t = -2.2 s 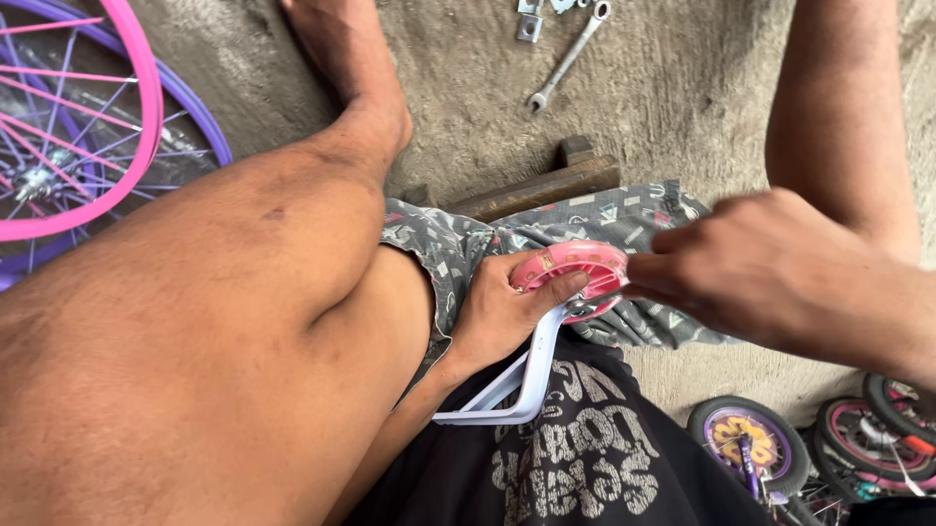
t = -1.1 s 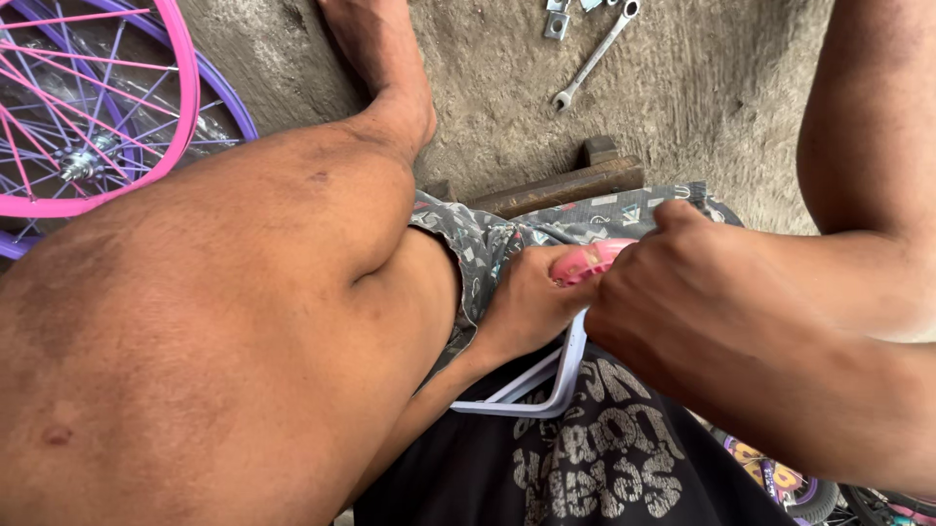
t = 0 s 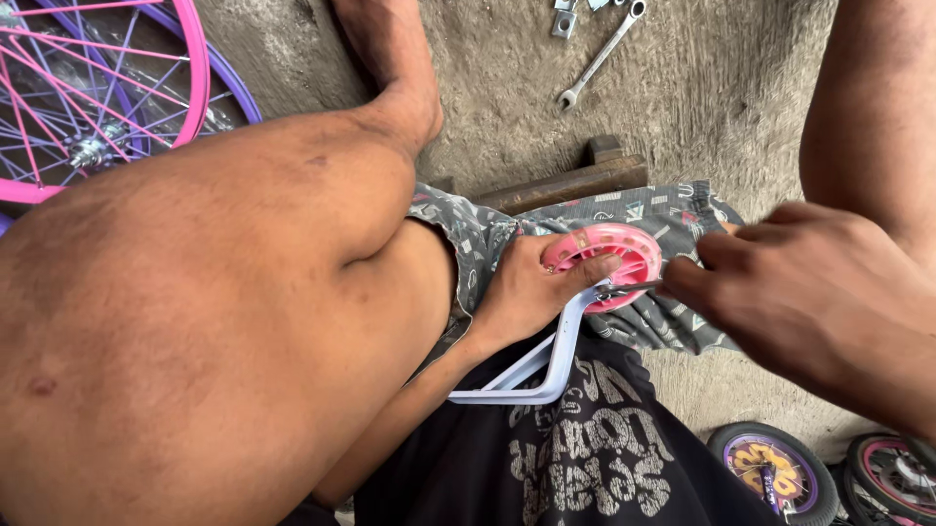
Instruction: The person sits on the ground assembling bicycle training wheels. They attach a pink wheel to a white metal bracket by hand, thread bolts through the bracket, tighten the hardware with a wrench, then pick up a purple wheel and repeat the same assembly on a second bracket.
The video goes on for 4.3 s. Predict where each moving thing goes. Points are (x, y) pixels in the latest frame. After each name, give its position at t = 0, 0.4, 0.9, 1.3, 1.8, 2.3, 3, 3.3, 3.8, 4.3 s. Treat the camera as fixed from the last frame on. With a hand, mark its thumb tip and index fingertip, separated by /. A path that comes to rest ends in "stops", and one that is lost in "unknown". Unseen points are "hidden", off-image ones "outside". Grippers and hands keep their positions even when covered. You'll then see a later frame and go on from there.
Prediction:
pink training wheel with white bracket: (597, 285) (591, 278) (586, 274) (576, 256) (593, 280) (590, 280) (601, 275) (593, 272) stops
silver combination wrench: (646, 286) (625, 299) (605, 311) (592, 294) (647, 288) (628, 278) (654, 283) (627, 270) (642, 287) (643, 276)
left hand: (615, 263)/(607, 259) (611, 269)/(616, 249) (600, 252)/(603, 243) (579, 230)/(583, 220) (608, 260)/(608, 251) (609, 257)/(599, 260) (615, 253)/(613, 239) (611, 251)/(602, 249) (606, 258)/(603, 247) (605, 250)/(603, 237)
right hand: (701, 292)/(667, 274) (656, 273)/(661, 262) (615, 327)/(609, 333) (596, 313)/(590, 326) (683, 308)/(715, 287) (688, 270)/(726, 263) (695, 302)/(709, 278) (674, 273)/(714, 268) (653, 301)/(678, 284) (672, 294)/(700, 272)

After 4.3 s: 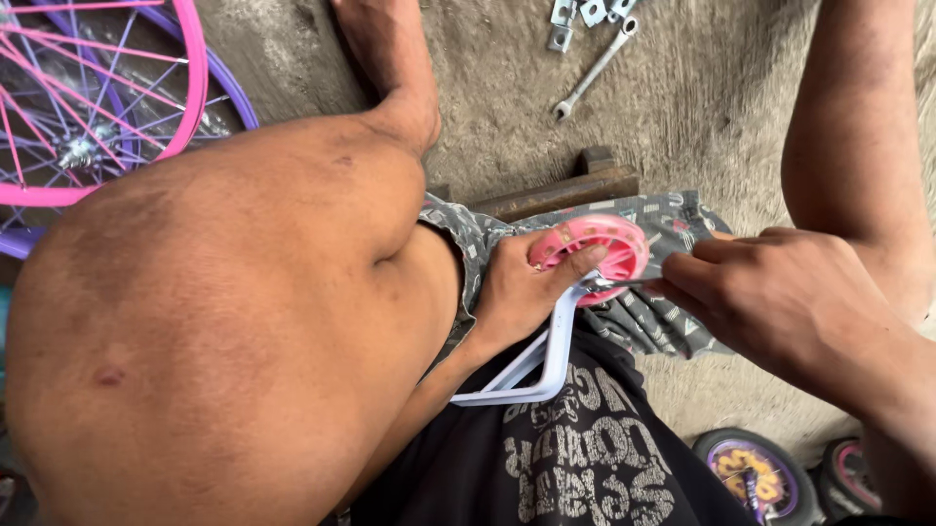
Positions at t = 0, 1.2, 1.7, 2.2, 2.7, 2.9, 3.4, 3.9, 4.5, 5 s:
silver combination wrench: (639, 282) (752, 241) (645, 250) (628, 272) (620, 266) (617, 290) (642, 285) (639, 284) (630, 292) (642, 285)
left hand: (604, 256)/(600, 244) (590, 244)/(589, 238) (584, 235)/(582, 231) (598, 240)/(595, 233) (594, 247)/(589, 242) (597, 250)/(593, 245) (617, 258)/(608, 249) (612, 257)/(604, 246) (608, 267)/(601, 258) (600, 251)/(598, 242)
right hand: (668, 299)/(693, 277) (766, 269)/(731, 223) (676, 278)/(663, 244) (688, 289)/(660, 259) (660, 269)/(684, 254) (618, 295)/(630, 287) (684, 303)/(706, 286) (660, 286)/(667, 260) (633, 300)/(647, 277) (669, 302)/(683, 279)

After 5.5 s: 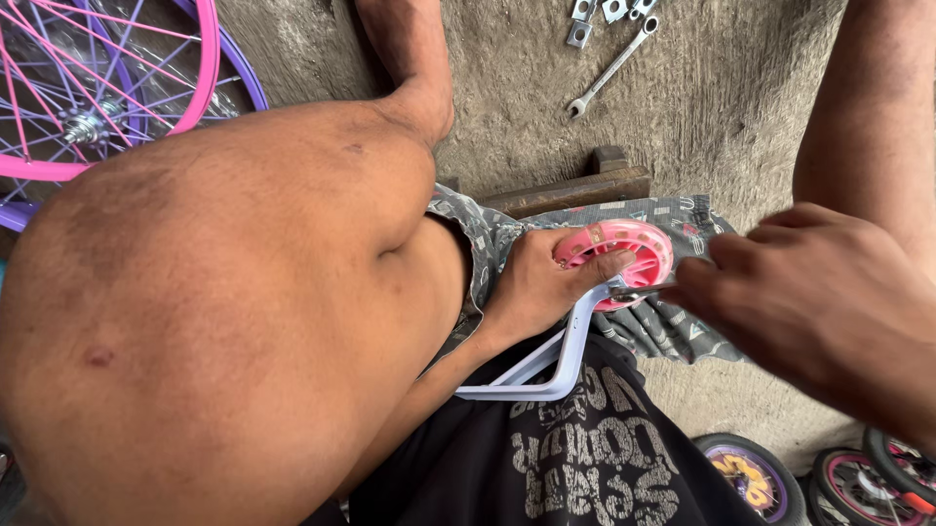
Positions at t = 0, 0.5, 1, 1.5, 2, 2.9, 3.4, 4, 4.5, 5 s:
pink training wheel with white bracket: (607, 283) (655, 257) (609, 295) (605, 276) (604, 271) (606, 281) (613, 291) (608, 317) (618, 312) (610, 291)
silver combination wrench: (654, 289) (642, 238) (638, 290) (642, 297) (610, 303) (659, 303) (641, 301) (632, 318) (649, 327) (645, 306)
left hand: (607, 260)/(590, 260) (367, 196)/(354, 201) (622, 272)/(607, 266) (611, 258)/(607, 251) (619, 248)/(614, 241) (619, 257)/(620, 246) (636, 272)/(617, 270) (639, 298)/(630, 282) (644, 296)/(633, 284) (627, 268)/(616, 268)
right hand: (697, 318)/(731, 299) (621, 279)/(625, 255) (678, 276)/(712, 269) (647, 306)/(677, 312) (613, 313)/(606, 325) (683, 323)/(708, 317) (676, 281)/(713, 272) (669, 294)/(699, 286) (679, 334)/(692, 320) (663, 318)/(675, 313)

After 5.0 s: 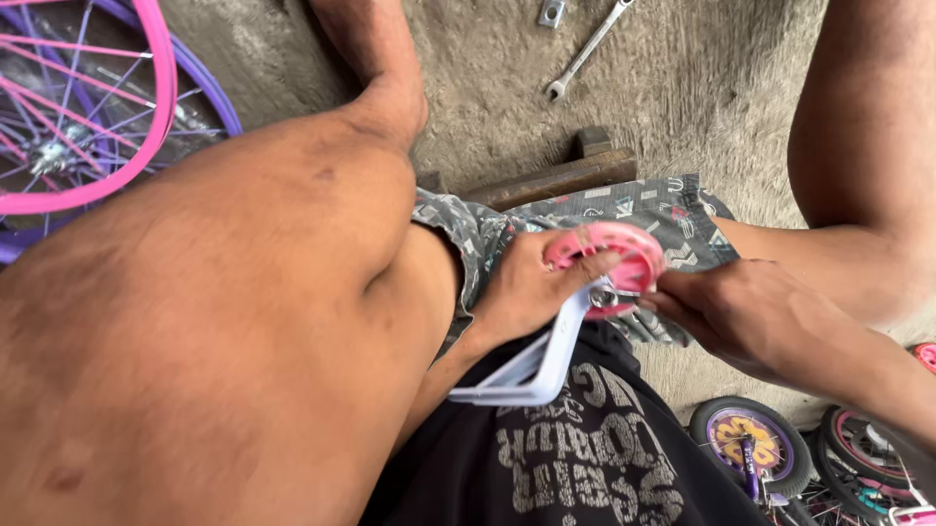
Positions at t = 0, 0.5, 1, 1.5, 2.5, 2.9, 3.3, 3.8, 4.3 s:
pink training wheel with white bracket: (597, 283) (578, 249) (593, 275) (584, 283) (583, 266) (567, 248) (574, 247) (592, 270) (587, 280)
silver combination wrench: (633, 295) (581, 295) (623, 283) (620, 294) (620, 279) (581, 273) (604, 278) (621, 276) (624, 267)
left hand: (611, 261)/(602, 258) (579, 221)/(582, 217) (606, 252)/(602, 238) (602, 261)/(599, 252) (592, 242)/(592, 231) (567, 219)/(574, 208) (569, 219)/(578, 209) (604, 246)/(603, 228) (612, 249)/(607, 229)
right hand: (651, 309)/(665, 301) (585, 309)/(577, 338) (643, 294)/(715, 287) (627, 303)/(651, 292) (627, 296)/(638, 290) (580, 285)/(567, 307) (607, 291)/(578, 310) (649, 287)/(710, 279) (643, 234)/(655, 247)

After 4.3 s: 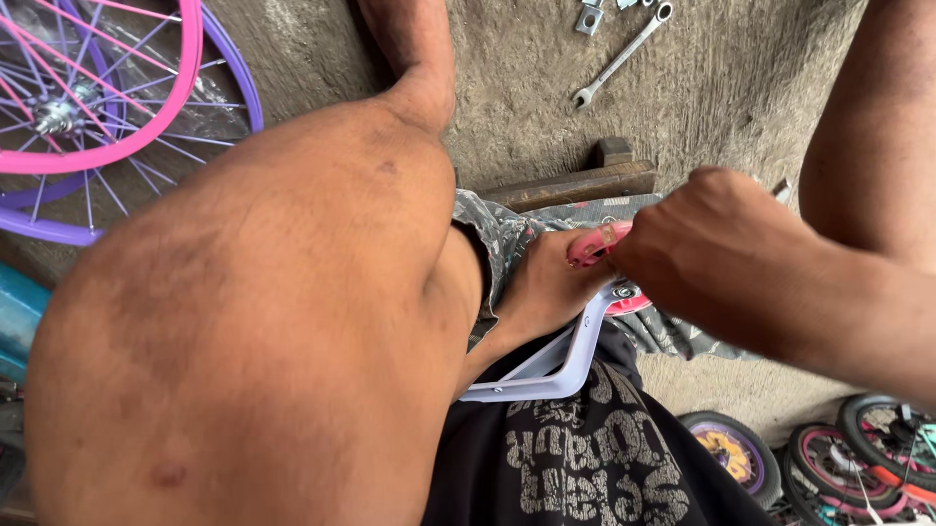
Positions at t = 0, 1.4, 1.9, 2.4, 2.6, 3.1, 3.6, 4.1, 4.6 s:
pink training wheel with white bracket: (604, 288) (613, 283) (609, 279) (621, 294) (620, 286) (620, 298) (612, 289) (626, 291) (623, 298)
silver combination wrench: (643, 278) (637, 291) (633, 284) (648, 305) (652, 294) (644, 306) (641, 296) (657, 300) (648, 306)
left hand: (634, 259)/(627, 239) (635, 260)/(620, 249) (633, 261)/(630, 249) (640, 276)/(621, 266) (641, 264)/(623, 257) (643, 281)/(617, 273) (633, 266)/(625, 257) (648, 277)/(627, 266) (644, 284)/(624, 273)
right hand: (666, 247)/(675, 260) (656, 302)/(704, 287) (666, 288)/(713, 272) (668, 314)/(695, 297) (671, 311)/(692, 288) (674, 307)/(708, 310) (653, 294)/(679, 280) (684, 311)/(702, 291) (677, 318)/(715, 313)

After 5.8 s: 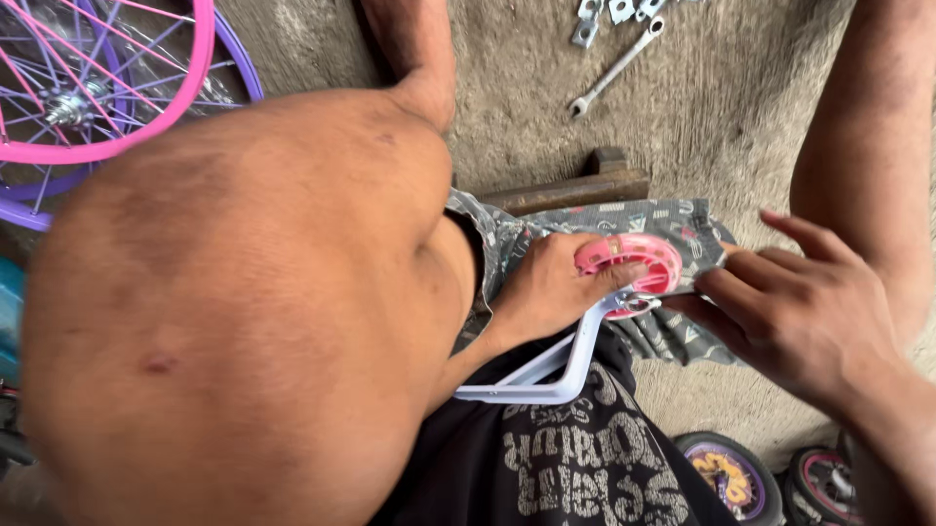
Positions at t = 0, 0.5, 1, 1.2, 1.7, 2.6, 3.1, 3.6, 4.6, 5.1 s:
pink training wheel with white bracket: (620, 289) (610, 291) (605, 280) (618, 281) (607, 289) (616, 289) (605, 289) (604, 286) (609, 280) (595, 263)
silver combination wrench: (667, 295) (641, 290) (645, 291) (658, 286) (635, 294) (652, 303) (627, 297) (624, 291) (631, 286) (631, 258)
left hand: (646, 273)/(619, 265) (631, 275)/(605, 269) (629, 255)/(615, 240) (640, 263)/(624, 245) (638, 272)/(615, 256) (637, 271)/(619, 262) (639, 269)/(616, 262) (629, 266)/(624, 253) (637, 259)/(621, 246) (619, 244)/(613, 234)
right hand: (675, 311)/(709, 292) (665, 275)/(650, 264) (629, 292)/(663, 290) (648, 296)/(682, 290) (652, 293)/(674, 270) (639, 304)/(672, 308) (644, 294)/(659, 268) (647, 284)/(672, 262) (648, 290)/(669, 256) (628, 274)/(653, 240)

